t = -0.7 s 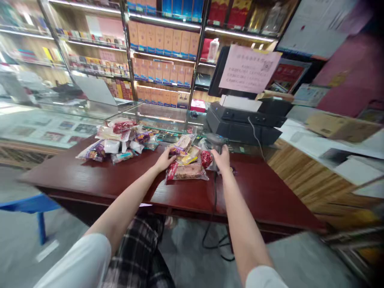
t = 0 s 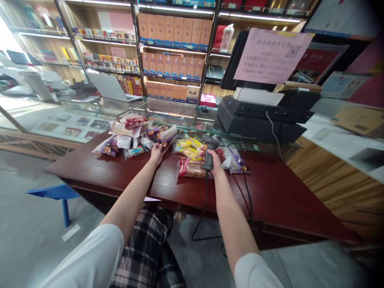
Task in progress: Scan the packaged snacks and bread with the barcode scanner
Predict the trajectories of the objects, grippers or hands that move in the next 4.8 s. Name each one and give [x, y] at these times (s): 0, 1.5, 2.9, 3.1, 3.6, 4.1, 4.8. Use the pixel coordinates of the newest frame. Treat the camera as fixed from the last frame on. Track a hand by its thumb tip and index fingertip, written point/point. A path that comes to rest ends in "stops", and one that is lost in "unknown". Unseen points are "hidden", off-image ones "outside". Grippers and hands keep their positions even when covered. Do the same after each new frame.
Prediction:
black handheld barcode scanner: [208, 157] [197, 153] [191, 154] stops
purple-trimmed bread bag: [166, 135] [155, 140] [151, 136] [150, 135] [153, 134] stops
left hand: [163, 142]/[159, 146] [136, 138]/[141, 140] [138, 141]/[144, 141] [138, 140]/[143, 139] [140, 141]/[144, 139] stops
right hand: [207, 151]/[204, 149] [194, 142]/[192, 145] [186, 145]/[183, 145] [187, 146]/[183, 145] [187, 145]/[186, 148] stops

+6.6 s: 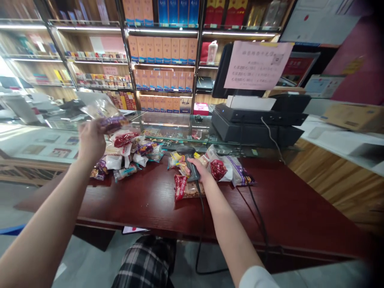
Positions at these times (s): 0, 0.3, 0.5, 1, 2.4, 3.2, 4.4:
black handheld barcode scanner: [193, 170] [192, 170] [193, 169] [192, 169] [195, 165] [203, 161] [196, 165]
purple-trimmed bread bag: [103, 113] [122, 136] [124, 134] [119, 138] [127, 164] stops
red-trimmed bag of brown bread: [188, 188] [188, 188] [188, 188] [188, 188] [188, 188] [175, 174] [148, 145]
left hand: [103, 130]/[106, 130] [117, 141]/[112, 138] [121, 135]/[117, 132] [116, 146]/[108, 143] [165, 184]/[167, 171] [162, 174]/[160, 164] [147, 160]/[151, 163]
right hand: [187, 158]/[184, 161] [187, 158]/[183, 161] [187, 158]/[182, 161] [187, 158]/[184, 162] [193, 154]/[184, 158] [204, 150]/[193, 154] [196, 155]/[186, 159]

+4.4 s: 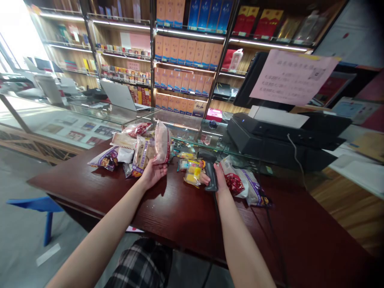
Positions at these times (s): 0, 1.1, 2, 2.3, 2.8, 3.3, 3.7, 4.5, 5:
black handheld barcode scanner: [211, 174] [198, 175] [202, 176] [201, 177] [201, 177] [201, 177] [203, 173] [216, 170] [213, 170]
red-trimmed bag of brown bread: [162, 143] [167, 157] [151, 134] [127, 141] [120, 152] [112, 157] [125, 159] [121, 188] [121, 188]
small clear and teal snack packet: [182, 166] [182, 166] [182, 166] [182, 166] [182, 166] [182, 166] [182, 166] [182, 166] [184, 156]
left hand: [159, 158]/[163, 162] [156, 159]/[161, 167] [152, 155]/[149, 156] [119, 152]/[108, 149] [124, 167]/[114, 151] [126, 168]/[115, 152] [134, 162]/[137, 154] [184, 169]/[187, 159] [181, 159]/[179, 163]
right hand: [213, 163]/[200, 165] [196, 168]/[191, 168] [200, 167]/[193, 169] [200, 167]/[193, 169] [199, 168]/[192, 169] [201, 167]/[193, 169] [207, 163]/[196, 164] [221, 160]/[208, 160] [217, 161]/[204, 162]

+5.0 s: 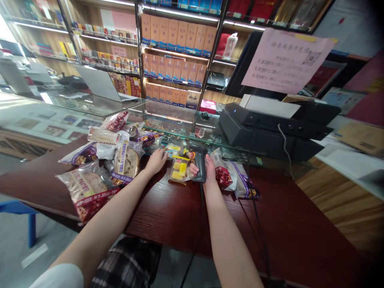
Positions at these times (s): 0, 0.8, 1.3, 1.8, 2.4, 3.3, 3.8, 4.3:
small clear and teal snack packet: [170, 150] [162, 148] [162, 139] [134, 130] stops
small yellow cake packet: [179, 170] [179, 170] [179, 170] [179, 170] [179, 170] [162, 157] [164, 147] [162, 147]
left hand: [168, 153]/[166, 157] [160, 144]/[162, 148] [163, 146]/[162, 143] [148, 143]/[146, 137] [171, 156]/[173, 146] [167, 165]/[165, 156] [160, 147]/[163, 143] [157, 149]/[161, 145]
right hand: [205, 154]/[191, 156] [194, 157]/[189, 157] [195, 156]/[188, 156] [194, 157]/[187, 157] [194, 157]/[187, 157] [198, 156]/[190, 156] stops

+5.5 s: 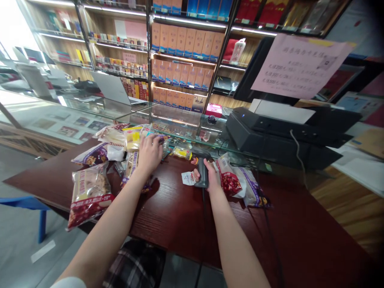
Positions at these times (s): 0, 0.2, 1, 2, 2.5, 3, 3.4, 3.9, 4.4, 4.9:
black handheld barcode scanner: [203, 171] [203, 170] [203, 171] [203, 171] [203, 172] [203, 172] [203, 170] [203, 171] [216, 171] [230, 171]
red-trimmed bag of brown bread: [91, 194] [91, 194] [91, 194] [91, 194] [91, 194] [91, 194] [91, 194] [91, 194] [91, 190] [102, 187]
small yellow cake packet: [182, 153] [182, 153] [184, 154] [173, 143] [174, 144] [175, 144] [182, 132] [135, 140] [135, 150] [135, 150]
long white bread packet: [188, 178] [188, 178] [188, 178] [188, 178] [188, 178] [188, 178] [188, 178] [188, 178] [188, 178] [202, 175]
left hand: [163, 148]/[164, 138] [176, 164]/[180, 153] [183, 169]/[184, 156] [168, 146]/[172, 145] [168, 148]/[172, 148] [170, 148]/[173, 148] [174, 139]/[176, 135] [136, 147]/[132, 137] [120, 175]/[113, 162] [188, 185]/[191, 173]

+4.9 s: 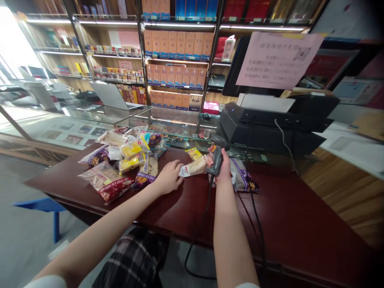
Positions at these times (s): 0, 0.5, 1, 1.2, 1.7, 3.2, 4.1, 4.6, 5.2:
black handheld barcode scanner: [217, 160] [236, 160] [222, 161] [219, 161] [210, 164] [187, 166] [200, 168] [221, 163] [212, 162]
long white bread packet: [195, 167] [190, 165] [189, 164] [186, 158] [173, 154] [162, 147] [131, 158] [137, 160] [137, 160]
red-trimmed bag of white bread: [212, 165] [212, 165] [212, 165] [212, 165] [212, 165] [212, 165] [212, 165] [194, 174] [170, 158]
left hand: [181, 176]/[184, 166] [180, 168]/[181, 164] [185, 170]/[186, 161] [182, 163]/[181, 157] [170, 153]/[174, 151] [163, 147]/[165, 144] [153, 149]/[142, 136] [181, 174]/[187, 168] [164, 150]/[167, 148]
right hand: [223, 147]/[212, 148] [244, 151]/[236, 150] [226, 151]/[221, 151] [221, 150]/[217, 151] [208, 151]/[204, 153] [183, 154]/[180, 159] [197, 154]/[195, 159] [223, 151]/[220, 153] [211, 151]/[206, 153]

